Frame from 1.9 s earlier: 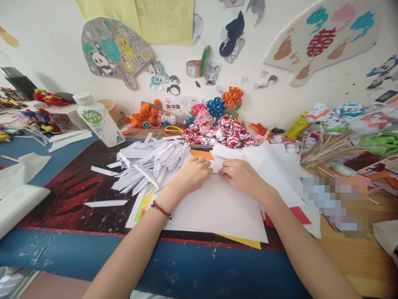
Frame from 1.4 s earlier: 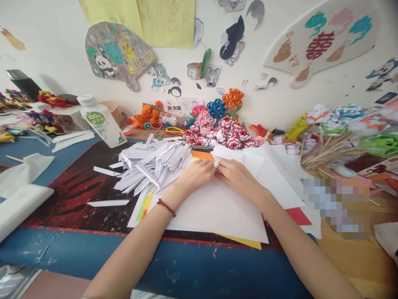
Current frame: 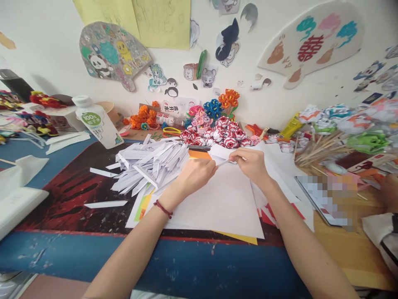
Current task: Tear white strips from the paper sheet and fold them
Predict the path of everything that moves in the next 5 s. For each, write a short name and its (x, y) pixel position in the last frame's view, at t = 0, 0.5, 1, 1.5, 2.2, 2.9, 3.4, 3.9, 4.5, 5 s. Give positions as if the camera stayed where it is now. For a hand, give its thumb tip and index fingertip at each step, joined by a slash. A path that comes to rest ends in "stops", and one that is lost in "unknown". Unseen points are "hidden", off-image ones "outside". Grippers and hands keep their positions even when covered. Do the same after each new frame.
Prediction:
left hand: (217, 168)/(208, 172) (202, 158)/(198, 165) (187, 154)/(185, 161) (196, 160)/(192, 169) (200, 161)/(196, 169) (201, 163)/(197, 170) (203, 164)/(198, 171) (203, 165)/(198, 172) stops
right hand: (238, 157)/(230, 162) (240, 150)/(237, 154) (233, 160)/(231, 155) (234, 161)/(232, 156) (232, 160)/(231, 157) (235, 156)/(235, 160) (234, 157)/(233, 158) stops

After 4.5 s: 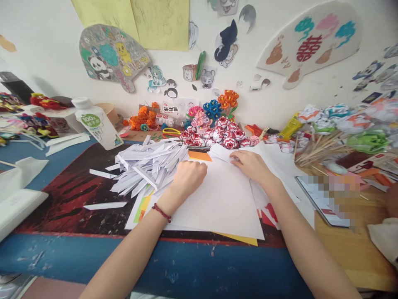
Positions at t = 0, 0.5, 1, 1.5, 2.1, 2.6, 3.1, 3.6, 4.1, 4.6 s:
white paper strip: (223, 153) (223, 153) (211, 147) (216, 152) (215, 157) (216, 160) (217, 160) (217, 163) (215, 174) (214, 174)
left hand: (203, 167)/(198, 174) (204, 167)/(199, 175) (212, 159)/(211, 152) (215, 159)/(209, 153) (218, 164)/(215, 159) (222, 168)/(212, 174) (220, 164)/(217, 168) (220, 164)/(217, 167) (215, 159)/(214, 158) (215, 158)/(213, 160)
right hand: (234, 161)/(231, 158) (237, 156)/(233, 155) (218, 160)/(217, 164) (210, 169)/(215, 176) (209, 175)/(213, 177) (217, 159)/(215, 160) (221, 159)/(221, 163) (221, 157)/(224, 167) (217, 162)/(220, 170) (216, 163)/(220, 171)

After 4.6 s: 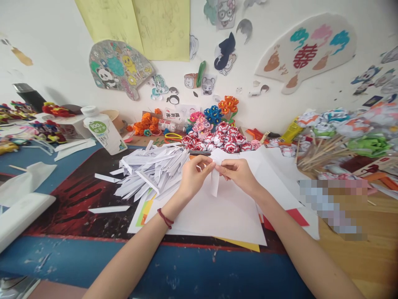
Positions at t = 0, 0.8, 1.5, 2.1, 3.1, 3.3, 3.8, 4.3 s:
white paper strip: (215, 179) (215, 180) (218, 183) (222, 174) (227, 171) (221, 176) (218, 178) (227, 165)
left hand: (215, 162)/(214, 164) (216, 162)/(214, 165) (215, 163)/(213, 170) (220, 168)/(219, 174) (221, 174)/(216, 185) (219, 169)/(219, 174) (217, 169)/(215, 176) (216, 173)/(216, 179)
right hand: (216, 167)/(220, 175) (217, 169)/(221, 176) (218, 166)/(220, 172) (226, 157)/(227, 164) (229, 157)/(230, 161) (222, 162)/(224, 168) (221, 162)/(226, 168) (235, 152)/(238, 159)

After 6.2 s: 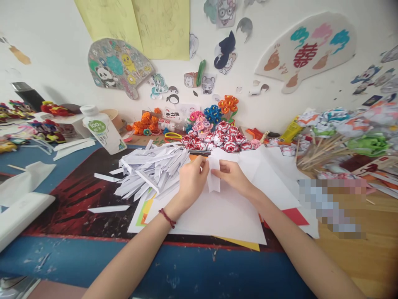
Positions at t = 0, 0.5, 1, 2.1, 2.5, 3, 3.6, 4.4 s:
white paper strip: (214, 175) (216, 174) (219, 173) (222, 176) (222, 178) stops
left hand: (206, 163)/(208, 165) (207, 165)/(211, 164) (213, 159)/(211, 161) (216, 162)/(213, 166) (215, 163)/(212, 165) (209, 159)/(210, 166) (212, 161)/(210, 168) (212, 164)/(210, 171)
right hand: (212, 170)/(209, 167) (213, 167)/(223, 175) (217, 165)/(222, 174) (217, 166)/(229, 175) (217, 168)/(232, 175) (215, 169)/(228, 178) (216, 168)/(226, 177) (216, 169)/(214, 172)

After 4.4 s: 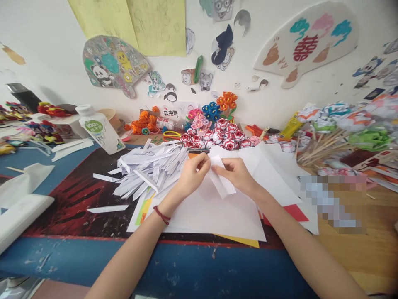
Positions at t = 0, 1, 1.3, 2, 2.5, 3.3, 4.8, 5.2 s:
white paper strip: (221, 177) (219, 166) (217, 149) (216, 150) (210, 149) (212, 146) (218, 148) (218, 150)
left hand: (210, 162)/(208, 169) (209, 158)/(207, 161) (206, 155)/(201, 157) (213, 168)/(211, 153) (209, 168)/(212, 169) (211, 160)/(207, 163) (216, 162)/(212, 167) (216, 164)/(209, 170)
right hand: (214, 167)/(212, 170) (220, 165)/(216, 159) (218, 161)/(214, 164) (219, 159)/(221, 165) (218, 160)/(219, 167) (217, 163)/(215, 169) stops

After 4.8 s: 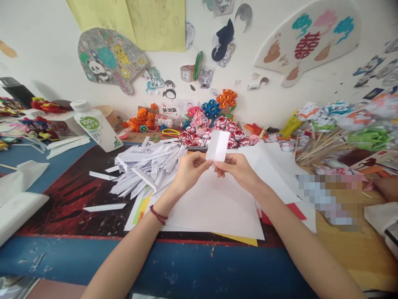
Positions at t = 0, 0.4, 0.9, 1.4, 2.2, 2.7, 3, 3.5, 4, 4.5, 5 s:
white paper strip: (218, 146) (218, 148) (220, 151) (222, 148) (225, 149) (226, 149) (227, 151) (228, 155) (223, 161) (228, 152) (229, 151)

